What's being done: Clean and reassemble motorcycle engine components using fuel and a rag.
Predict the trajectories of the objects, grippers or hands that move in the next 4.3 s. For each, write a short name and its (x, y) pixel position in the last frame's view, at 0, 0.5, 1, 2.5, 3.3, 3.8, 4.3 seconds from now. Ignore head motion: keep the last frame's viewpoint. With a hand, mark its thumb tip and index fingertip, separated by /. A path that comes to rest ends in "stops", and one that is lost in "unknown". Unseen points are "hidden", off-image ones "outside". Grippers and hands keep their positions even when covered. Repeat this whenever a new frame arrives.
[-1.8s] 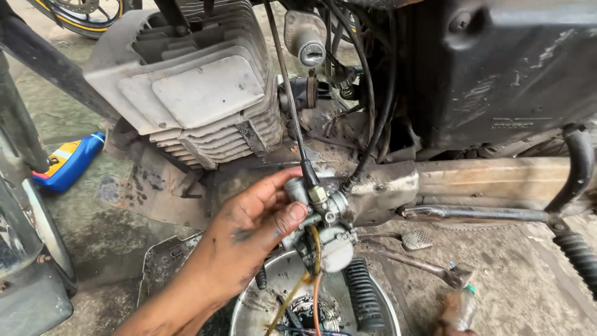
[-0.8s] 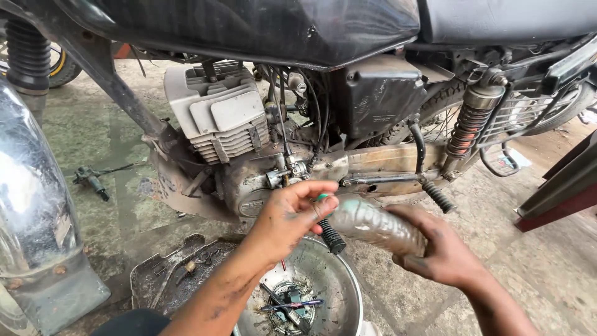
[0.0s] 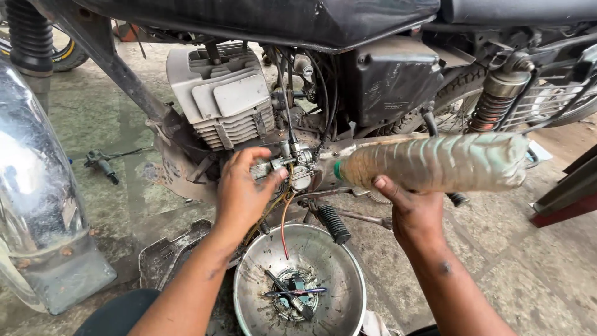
silver carburetor with hoses: (293, 169) (299, 163) (303, 162) (312, 164) (311, 165) (307, 165) (303, 164)
clear plastic bottle with green cap: (434, 163) (468, 143) (441, 150) (510, 138) (512, 141) (496, 145) (474, 141)
left hand: (285, 170)/(269, 159) (311, 189)/(278, 148) (306, 183)/(288, 152) (309, 186)/(299, 146) (309, 188)/(297, 148) (306, 188)/(294, 149) (304, 189)/(291, 146)
right hand: (381, 179)/(403, 148) (408, 167)/(441, 125) (438, 170)/(443, 159) (487, 160)/(525, 122) (468, 167)/(520, 122) (462, 166)/(497, 124) (438, 169)/(487, 120)

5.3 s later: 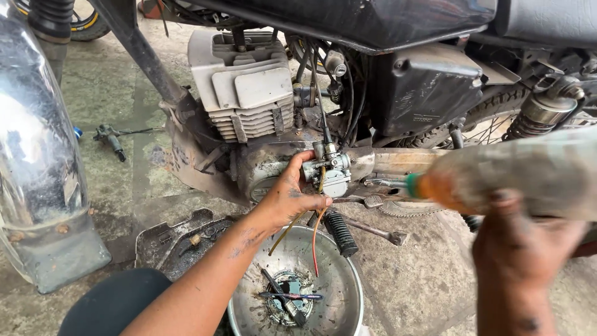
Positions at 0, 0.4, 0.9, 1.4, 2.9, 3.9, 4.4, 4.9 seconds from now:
silver carburetor with hoses: (330, 172) (327, 178) (322, 180) (321, 182) (319, 170) (319, 176) (311, 176) (304, 174)
clear plastic bottle with green cap: (518, 177) (525, 183) (548, 175) (545, 177) (587, 180) (563, 179) (568, 172) (573, 154)
left hand: (329, 202)/(319, 155) (318, 174)/(319, 157) (314, 169)/(320, 159) (310, 164)/(329, 169) (314, 163)/(317, 160) (299, 162)/(330, 156) (291, 161)/(323, 157) (289, 156)/(324, 157)
right hand: (507, 198)/(548, 161) (526, 201)/(562, 165) (528, 200)/(567, 156) (523, 202)/(527, 163) (542, 206)/(582, 160) (513, 204)/(559, 158) (514, 195)/(552, 150) (526, 182)/(535, 139)

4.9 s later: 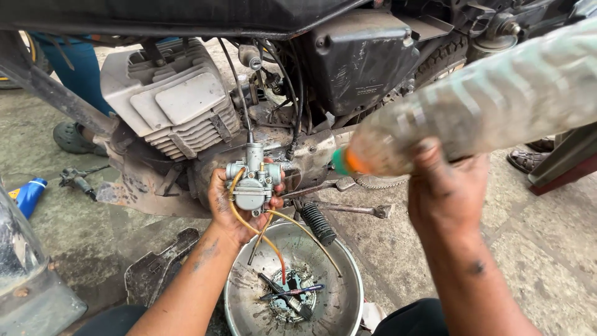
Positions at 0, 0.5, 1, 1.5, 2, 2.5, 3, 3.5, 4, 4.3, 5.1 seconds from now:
silver carburetor with hoses: (253, 181) (278, 176) (282, 175) (279, 170) (276, 167) (273, 170) (280, 171) (272, 171) (260, 174) (262, 175) (266, 173)
clear plastic bottle with green cap: (471, 110) (469, 105) (454, 109) (448, 113) (438, 136) (429, 136) (443, 137) (443, 138) (422, 136) (414, 141) (426, 142)
left hand: (233, 167)/(270, 159) (268, 169)/(281, 164) (270, 175)/(277, 169) (289, 184)/(277, 169) (292, 185)/(279, 163) (295, 184)/(273, 161) (290, 180)/(272, 161) (294, 187)/(255, 162) (281, 195)/(240, 161) (276, 197)/(242, 158) (278, 196)/(245, 156)
right hand: (430, 148)/(443, 101) (431, 134)/(449, 95) (416, 146)/(442, 101) (410, 150)/(436, 107) (427, 162)/(457, 113) (412, 170)/(458, 111) (428, 162)/(465, 111) (422, 162)/(457, 121) (399, 169)/(438, 118) (383, 172)/(416, 123) (369, 184)/(401, 128)

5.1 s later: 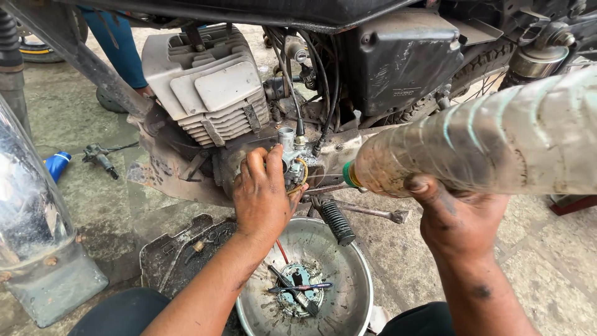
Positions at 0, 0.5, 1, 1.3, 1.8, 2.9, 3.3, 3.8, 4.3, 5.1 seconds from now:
silver carburetor with hoses: (295, 163) (293, 165) (303, 162) (304, 161) (308, 156) (301, 160) (307, 167) (295, 168) (301, 170) (304, 167)
clear plastic bottle with green cap: (485, 145) (480, 152) (484, 146) (485, 156) (496, 176) (494, 146) (503, 124) (497, 130) (499, 131) (482, 135)
left hand: (304, 188)/(277, 145) (307, 191)/(277, 149) (308, 183)/(287, 151) (307, 178)/(293, 151) (315, 173)/(298, 153) (319, 176)/(279, 139) (310, 169)/(295, 140) (281, 140)/(291, 139) (286, 138)/(302, 146) (292, 143)/(297, 146)
right hand: (417, 184)/(454, 129) (401, 189)/(436, 137) (415, 183)/(463, 127) (415, 188)/(462, 132) (433, 197)/(482, 139) (447, 182)/(487, 126) (502, 132)/(467, 107) (527, 131)/(465, 113) (489, 154)/(485, 118) (451, 168)/(473, 123)

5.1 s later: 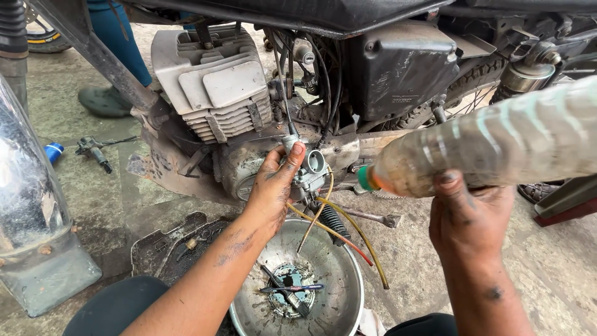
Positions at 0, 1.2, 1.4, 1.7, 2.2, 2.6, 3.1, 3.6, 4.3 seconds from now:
clear plastic bottle with green cap: (485, 145) (491, 139) (478, 154) (480, 148) (484, 149) (485, 153) (465, 161) (489, 154) (486, 143)
left hand: (299, 146)/(302, 149) (319, 177)/(281, 145) (319, 183)/(284, 142) (320, 184)/(286, 143) (319, 184)/(287, 144) (321, 183)/(286, 147) (309, 168)/(315, 167) (299, 156)/(308, 163) (299, 162)/(301, 162)
right hand: (456, 175)/(476, 133) (482, 149)/(479, 125) (433, 178)/(462, 141) (435, 173)/(460, 137) (429, 173)/(460, 135) (431, 175)/(467, 138) (441, 181)/(469, 156) (473, 173)/(499, 137) (470, 167)/(483, 135)

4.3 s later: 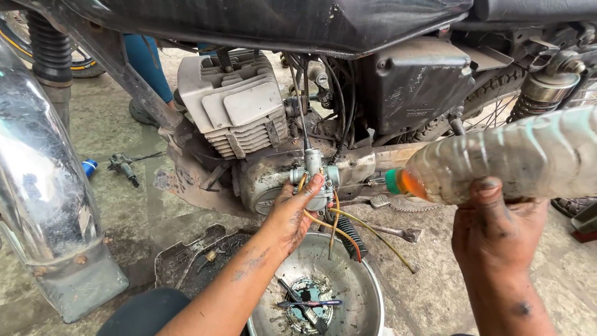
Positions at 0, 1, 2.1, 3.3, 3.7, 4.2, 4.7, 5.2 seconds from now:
silver carburetor with hoses: (315, 181) (317, 181) (313, 180) (314, 181) (323, 180) (324, 180) (335, 173) (337, 172)
clear plastic bottle with green cap: (504, 161) (493, 164) (472, 181) (501, 151) (512, 151) (501, 162) (504, 161) (510, 161)
left hand: (316, 177)/(319, 177) (338, 197)/(296, 161) (333, 199)/(293, 161) (333, 197)/(295, 159) (305, 164)/(324, 169) (328, 167)/(319, 164) (318, 158)/(338, 164) (356, 199)/(341, 170)
right hand: (488, 185)/(501, 152) (489, 187)/(500, 155) (444, 207)/(470, 170) (514, 153)/(466, 140) (528, 154)/(481, 135) (521, 162)/(469, 147) (532, 161)/(476, 148) (550, 163)/(486, 149)

